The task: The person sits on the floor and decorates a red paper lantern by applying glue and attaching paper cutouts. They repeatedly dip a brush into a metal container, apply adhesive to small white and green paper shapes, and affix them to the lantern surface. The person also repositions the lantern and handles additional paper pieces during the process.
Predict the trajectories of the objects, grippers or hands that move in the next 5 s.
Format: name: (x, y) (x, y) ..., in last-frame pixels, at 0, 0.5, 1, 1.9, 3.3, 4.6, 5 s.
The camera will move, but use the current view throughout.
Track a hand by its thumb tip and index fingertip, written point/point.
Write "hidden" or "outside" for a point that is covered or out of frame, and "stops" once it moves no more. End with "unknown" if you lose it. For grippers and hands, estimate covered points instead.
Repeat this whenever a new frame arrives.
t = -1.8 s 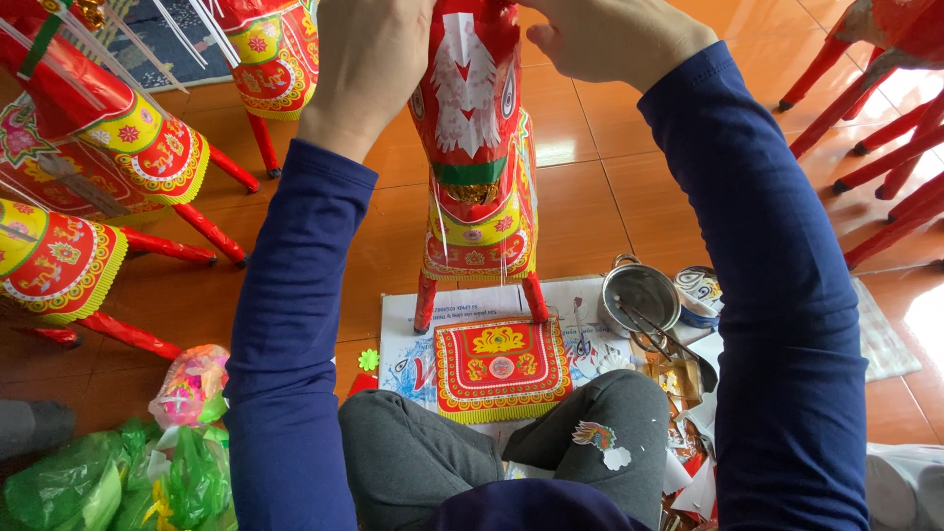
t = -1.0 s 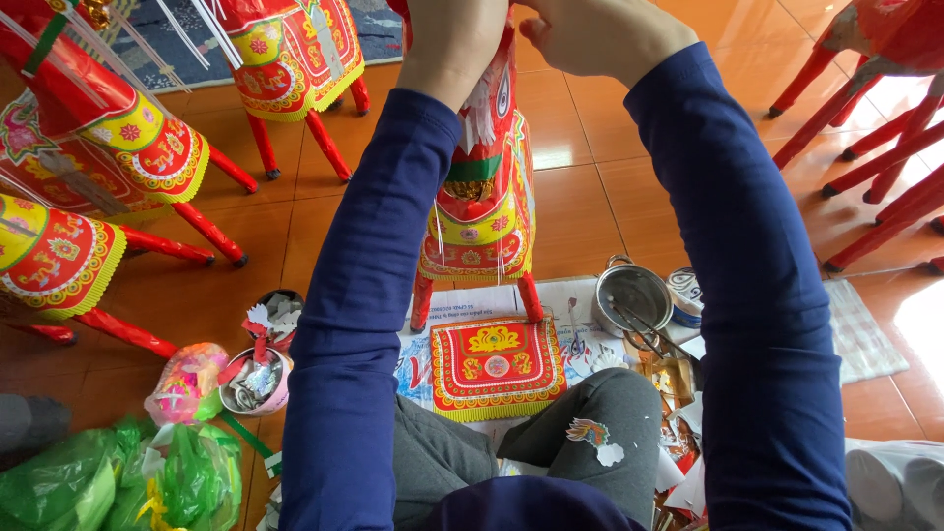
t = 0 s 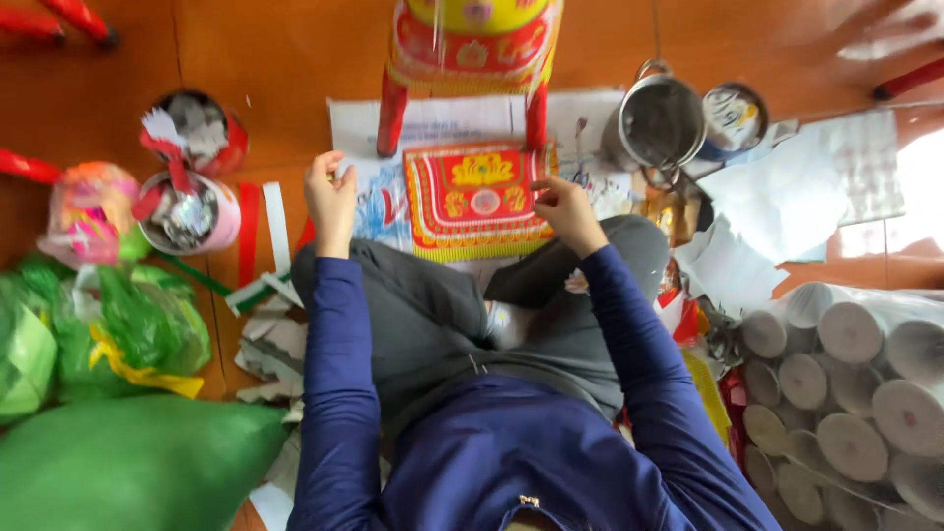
green paper flower: hidden (328, 183) (334, 168) (461, 225) hidden hidden hidden
green paper flower: hidden (328, 183) (333, 167) (458, 224) (353, 184) (334, 187) (334, 187)
white paper flower: hidden (608, 197) (608, 197) (608, 197) (621, 174) (484, 210) (484, 222)
white paper flower: hidden (608, 197) (608, 197) (608, 197) (622, 174) (484, 209) (483, 222)
left hand: (348, 168)/(337, 154) (317, 177)/(311, 176) (333, 168)/(329, 167) (469, 234)/(464, 229) (336, 174)/(312, 159) (481, 217)/(480, 205) (481, 228)/(480, 215)
right hand: (535, 208)/(530, 187) (486, 256)/(473, 240) (466, 251)/(459, 238) (471, 233)/(474, 231) (609, 188)/(612, 193) (483, 219)/(492, 217) (489, 229)/(483, 224)

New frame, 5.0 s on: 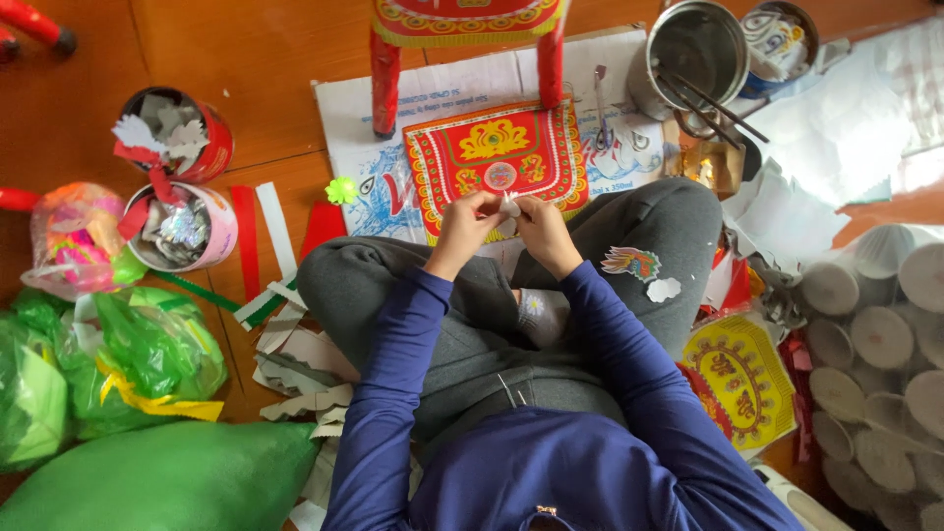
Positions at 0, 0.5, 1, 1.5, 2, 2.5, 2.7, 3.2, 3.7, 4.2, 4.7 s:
green paper flower: hidden (515, 196) (506, 201) (496, 206) (521, 202) (525, 203) (527, 199) (605, 154) (676, 112) (552, 232) (549, 238)
white paper flower: (507, 208) (472, 197) (494, 204) (476, 199) (495, 198) (498, 192) (488, 191) (472, 182) (460, 179) (443, 172) (450, 176)
white paper flower: (507, 208) (472, 197) (492, 203) (468, 191) (324, 160) (356, 167) stops
dark glue stick: (699, 111) (699, 111) (699, 111) (699, 111) (699, 111) (699, 111) (699, 111) (693, 102) (670, 99) (505, 205) (505, 215)
left hand: (507, 215)/(504, 202) (473, 201)/(471, 189) (488, 208)/(486, 188) (456, 183)/(455, 173) (316, 162)/(314, 153) (509, 209)/(493, 189) (500, 199)/(483, 191) (474, 178)/(466, 166) (455, 176)/(455, 171) (445, 173)/(439, 165) (439, 167)/(444, 164)
right hand: (513, 215)/(506, 211) (512, 198)/(513, 189) (495, 210)/(496, 209) (486, 210)/(487, 215) (506, 207)/(507, 207) (502, 207)/(508, 201) (509, 202)/(519, 189) (700, 118)/(705, 113) (674, 126)/(672, 113) (554, 237)/(544, 225) (548, 240)/(542, 231)

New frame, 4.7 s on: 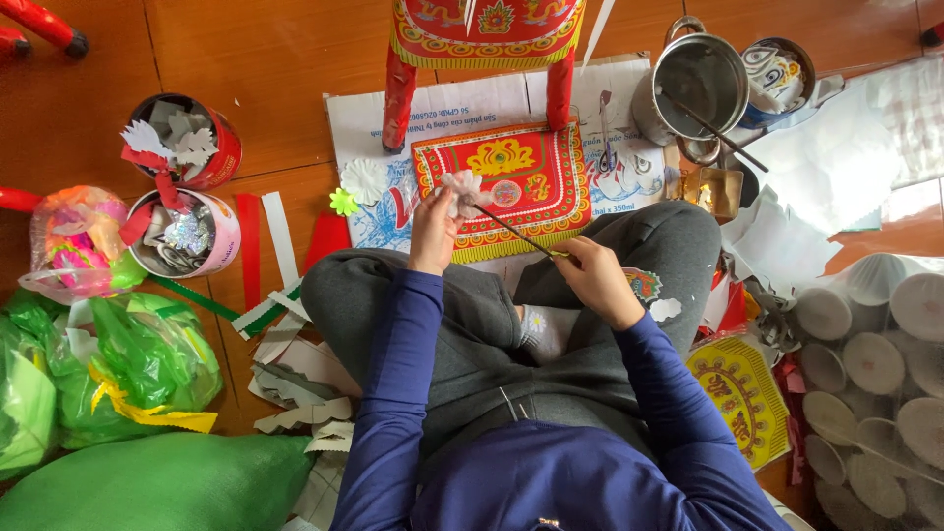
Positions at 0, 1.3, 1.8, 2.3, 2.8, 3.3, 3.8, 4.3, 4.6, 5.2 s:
green paper flower: (559, 255) (707, 127) (588, 168) (550, 186) (503, 203) (499, 202) (504, 222) (511, 221) (512, 221) (534, 210)
white paper flower: (463, 192) (468, 187) (477, 187) (497, 207) (497, 210) (496, 209) (499, 220) (510, 219) (511, 218) (529, 214)
dark glue stick: (516, 232) (695, 123) (710, 138) stops
left hand: (452, 182)/(457, 179) (483, 199)/(468, 176) (483, 217)/(475, 183) (477, 192)/(497, 192) (471, 193)/(497, 192) (482, 197)/(494, 194) (510, 228)/(503, 211) (511, 234)/(506, 205) (512, 237)/(510, 199) (518, 232)/(509, 193)
right hand: (558, 257)/(552, 248) (688, 143)/(710, 121) (590, 189)/(601, 160) (561, 202)/(560, 171) (510, 231)/(503, 200) (488, 253)/(489, 208) (521, 217)/(520, 213) (511, 223)/(511, 215) (511, 229)/(520, 226) (538, 211)/(546, 207)

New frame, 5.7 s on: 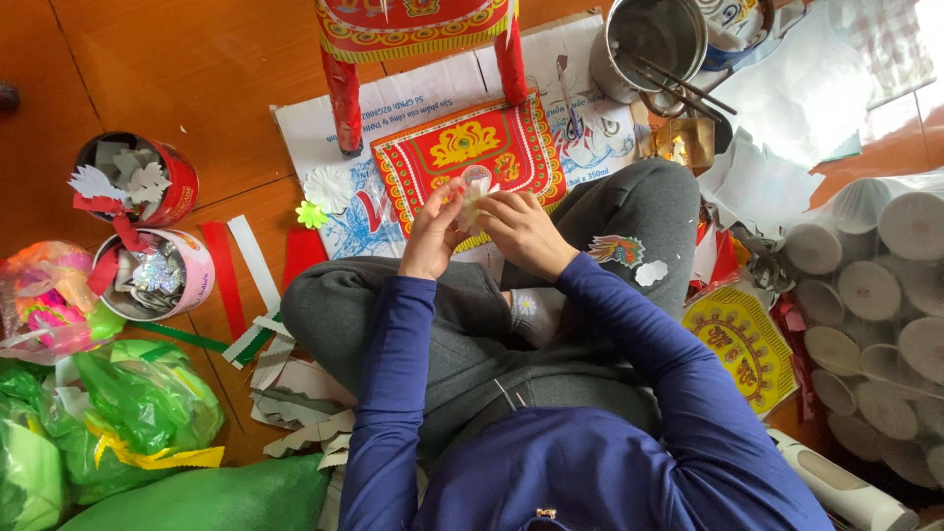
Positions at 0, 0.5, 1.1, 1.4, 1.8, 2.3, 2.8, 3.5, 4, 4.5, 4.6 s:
green paper flower: (475, 207) (459, 196) (453, 194) (432, 180) (431, 179) (436, 177) (441, 179) (502, 147) (469, 112) (519, 57) (496, 39)
white paper flower: (475, 207) (461, 199) (453, 194) (432, 180) (431, 177) (436, 177) (441, 179) (504, 144) (468, 105) (518, 48) (494, 26)
dark glue stick: (671, 87) (657, 77) (648, 61) (592, 75) (497, 203) (504, 199) (649, 98) stops
left hand: (458, 195)/(459, 181) (465, 201)/(442, 169) (443, 188)/(435, 174) (428, 186)/(420, 173) (416, 184)/(420, 179) (416, 184)/(426, 175) (417, 181)/(429, 171) (459, 153)/(505, 160) (491, 190)/(458, 100) (513, 92)/(514, 96) (496, 73)/(497, 80)
right hand: (484, 222)/(475, 218) (640, 112)/(639, 110) (670, 101)/(668, 89) (628, 113)/(616, 98) (548, 225)/(531, 212) (552, 224)/(535, 211) (595, 189)/(581, 172) (524, 160)/(520, 149) (538, 132)/(501, 126) (519, 105)/outside (538, 91)/outside

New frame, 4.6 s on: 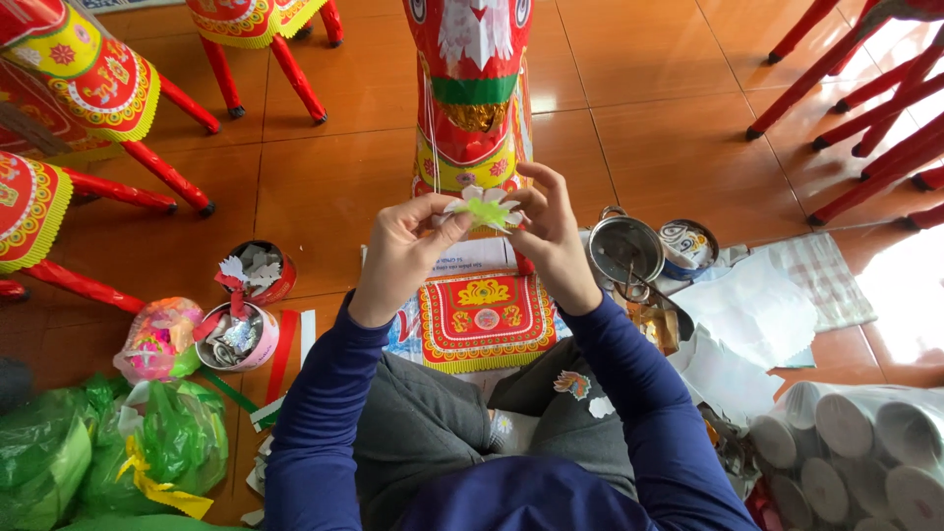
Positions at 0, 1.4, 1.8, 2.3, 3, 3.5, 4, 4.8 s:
green paper flower: (484, 212) outside outside outside outside outside outside outside
white paper flower: (484, 208) outside outside outside outside outside outside outside
left hand: (476, 220)/(479, 224) outside outside outside outside outside outside (373, 10)/outside
right hand: (505, 237)/(517, 167) outside outside outside outside outside outside outside

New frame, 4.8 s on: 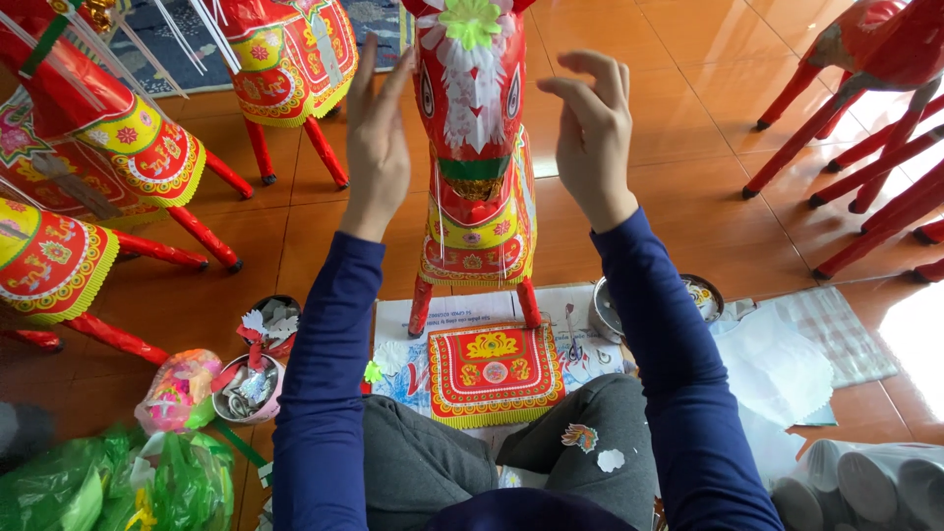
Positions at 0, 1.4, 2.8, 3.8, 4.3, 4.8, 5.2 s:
decorated red paper horse lantern: (475, 224) (449, 111) (423, 98) stops
plain red paper horse lantern: hidden hidden hidden outside outside outside (744, 180)
left hand: (389, 106)/(401, 56) (446, 314)/(442, 321) (455, 324)/(442, 319) (653, 395)/(654, 394) (651, 401)/(653, 406) (649, 406)/(649, 406) (583, 414)/(587, 403)
right hand: (576, 95)/(541, 88) (454, 175)/(463, 163) (605, 221)/(608, 209) (926, 209)/outside (896, 200)/(942, 201) (912, 198)/outside (688, 178)/(705, 186)

